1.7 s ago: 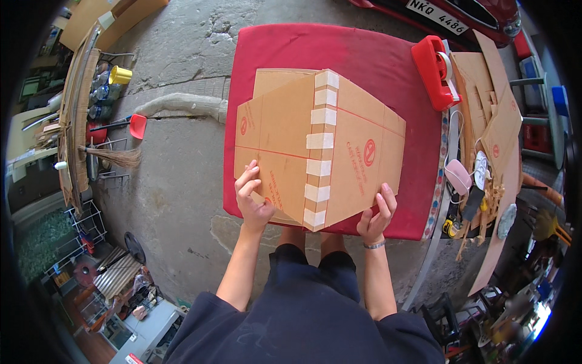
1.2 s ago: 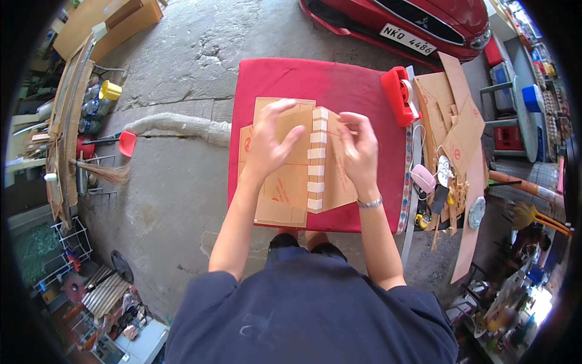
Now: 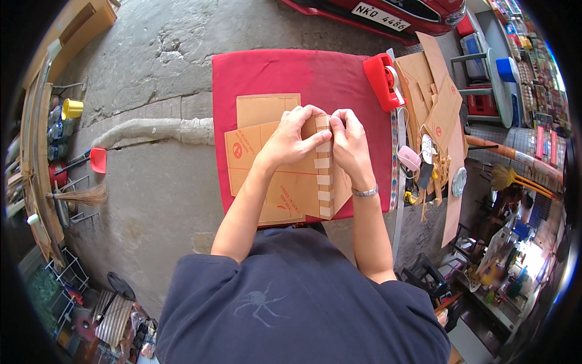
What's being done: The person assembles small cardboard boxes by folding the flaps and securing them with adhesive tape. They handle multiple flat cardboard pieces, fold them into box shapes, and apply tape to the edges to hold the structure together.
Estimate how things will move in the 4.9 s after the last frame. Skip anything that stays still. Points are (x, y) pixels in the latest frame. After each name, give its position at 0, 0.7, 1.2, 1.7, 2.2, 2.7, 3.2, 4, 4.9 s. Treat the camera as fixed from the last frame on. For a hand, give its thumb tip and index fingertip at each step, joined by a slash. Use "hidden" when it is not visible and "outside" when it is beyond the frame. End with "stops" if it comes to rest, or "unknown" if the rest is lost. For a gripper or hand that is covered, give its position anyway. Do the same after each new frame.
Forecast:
cardboard panel with red logo and lettering: (277, 175) (278, 172) (280, 171) (279, 171) (278, 172) (279, 173) (278, 173) (278, 169) (293, 160)
bunch of white tape strips: (323, 146) (323, 146) (323, 146) (323, 146) (323, 146) (323, 146) (329, 133) (341, 140) (276, 132)
left hand: (326, 137)/(323, 118) (324, 131)/(318, 114) (326, 123)/(325, 121) (327, 123)/(326, 123) (328, 122)/(326, 120) (327, 122)/(328, 120) (327, 120)/(327, 118) (331, 123)/(327, 120) (273, 123)/(280, 141)
right hand: (335, 118)/(332, 121) (357, 123)/(357, 123) (331, 133)/(334, 128) (333, 133)/(335, 130) (333, 129)/(335, 128) (337, 128)/(338, 127) (334, 126)/(334, 127) (343, 143)/(347, 140) (344, 154)/(345, 149)

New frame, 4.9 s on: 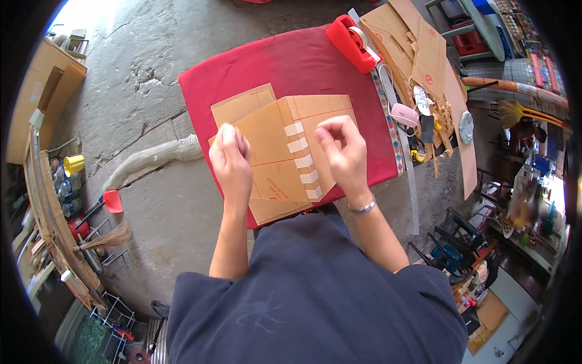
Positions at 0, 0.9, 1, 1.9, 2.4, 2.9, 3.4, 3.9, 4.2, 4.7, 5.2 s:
cardboard panel with red logo and lettering: (264, 155) (256, 161) (256, 161) (263, 166) (252, 163) stops
bunch of white tape strips: (235, 135) (274, 101) (274, 102) (257, 103) (280, 106) (279, 105) (293, 141) (273, 103) stops
left hand: (231, 126)/(247, 141) (290, 94)/(278, 109) (291, 93)/(278, 108) (267, 98)/(266, 110) (298, 97)/(284, 106) (298, 97)/(285, 106) (284, 133)/(284, 143) (293, 94)/(279, 104) (291, 94)/(279, 103) stops
right hand: (316, 133)/(316, 127) (303, 125)/(305, 125) (302, 125)/(304, 126) (310, 139)/(309, 136) (309, 141)/(311, 140) (300, 157)/(303, 158) (321, 149)/(317, 140) (313, 160)/(314, 156) (315, 156)/(318, 152) (312, 164)/(314, 162) (329, 173)/(328, 172)

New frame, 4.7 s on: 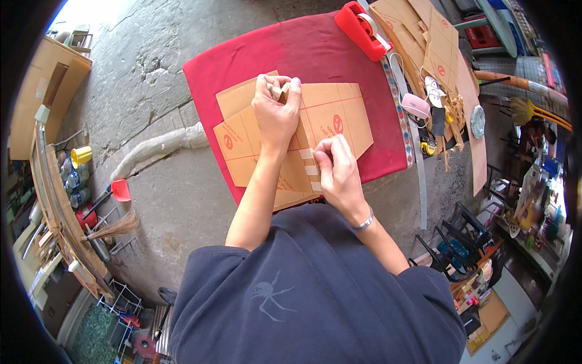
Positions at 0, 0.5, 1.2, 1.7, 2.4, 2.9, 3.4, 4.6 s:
right hand: (319, 155)/(321, 152) (336, 164)/(336, 163) (323, 167)/(326, 165) (323, 166)/(325, 164) (323, 171)/(327, 169) (352, 184)/(348, 179) (328, 182)/(329, 179) (395, 165)/(401, 170)

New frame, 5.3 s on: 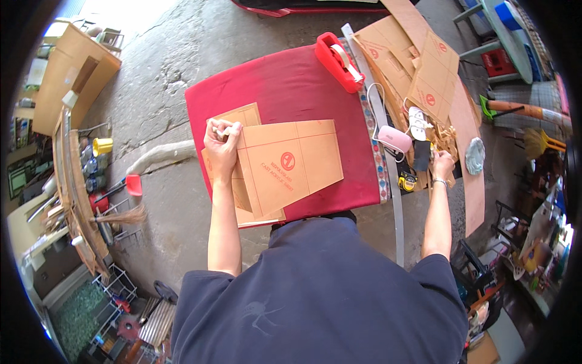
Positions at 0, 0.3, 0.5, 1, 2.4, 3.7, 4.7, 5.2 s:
cardboard panel with red logo and lettering: (235, 177) (241, 176) (245, 173) (224, 169) (301, 161) (442, 86) stops
cardboard panel with central red logo: (287, 164) (287, 164) (287, 164) (308, 176) (337, 174) (311, 155) stops
bunch of white tape strips: (221, 132) (228, 129) (231, 129) (185, 145) (207, 264) (372, 171) hidden hidden
left hand: (238, 123)/(225, 131) (246, 122)/(232, 129) (249, 121)/(235, 128) (198, 132)/(189, 142) (164, 302)/(200, 248) (365, 165)/(374, 177) unknown
right hand: (435, 149)/(437, 154) (443, 161)/(445, 165) (365, 178)/(356, 181) (348, 192)/(339, 184) (338, 191)/(325, 180) (443, 106)/(442, 96) (463, 142)/(461, 144) unknown

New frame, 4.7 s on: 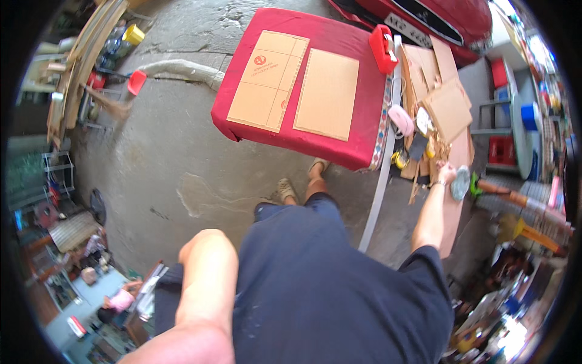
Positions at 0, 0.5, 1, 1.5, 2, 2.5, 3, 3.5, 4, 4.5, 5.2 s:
cardboard panel with central red logo: (327, 94) (327, 94) (327, 94) (327, 94) (327, 94) (327, 94) (322, 97) (349, 37) (322, 63) (315, 67) (318, 59)
cardboard panel with red lines and side logo: (268, 80) (268, 80) (268, 80) (267, 84) (247, 57) (243, 34) (242, 29) (247, 35) (258, 35) (293, 18) (294, 18)

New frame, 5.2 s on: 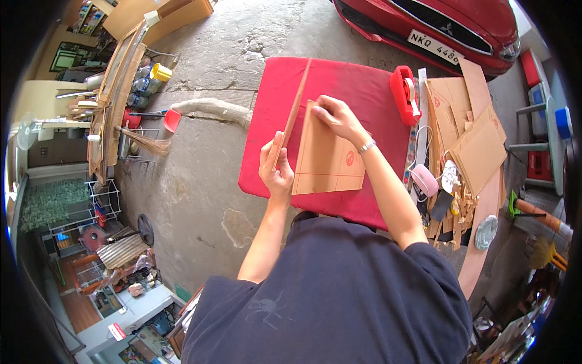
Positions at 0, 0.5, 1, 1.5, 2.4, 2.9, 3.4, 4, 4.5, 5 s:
cardboard panel with central red logo: (327, 153) (351, 163) (346, 163) (343, 162) (342, 162) (343, 159) (342, 159) (351, 154) (359, 153) (360, 152)
cardboard panel with red lines and side logo: (294, 111) (312, 111) (312, 119) (312, 120) (312, 120) (311, 122) (309, 123) (316, 123) stops
left hand: (282, 148)/(278, 132) (297, 138)/(297, 120) (299, 145)/(296, 131) (291, 152)/(287, 136) (295, 158)/(301, 157) (299, 159)/(304, 157) (297, 159)/(304, 158) (290, 171)/(295, 164) (283, 171)/(286, 164) (282, 170)/(284, 163)
right hand: (314, 108)/(318, 111) (372, 115)/(371, 125) (367, 114)/(367, 126) (365, 113)/(359, 103) (371, 110)/(364, 106) (372, 107)/(366, 101) (370, 107)/(364, 101) (365, 113)/(361, 103) (359, 114)/(355, 104) (360, 115)/(356, 103)

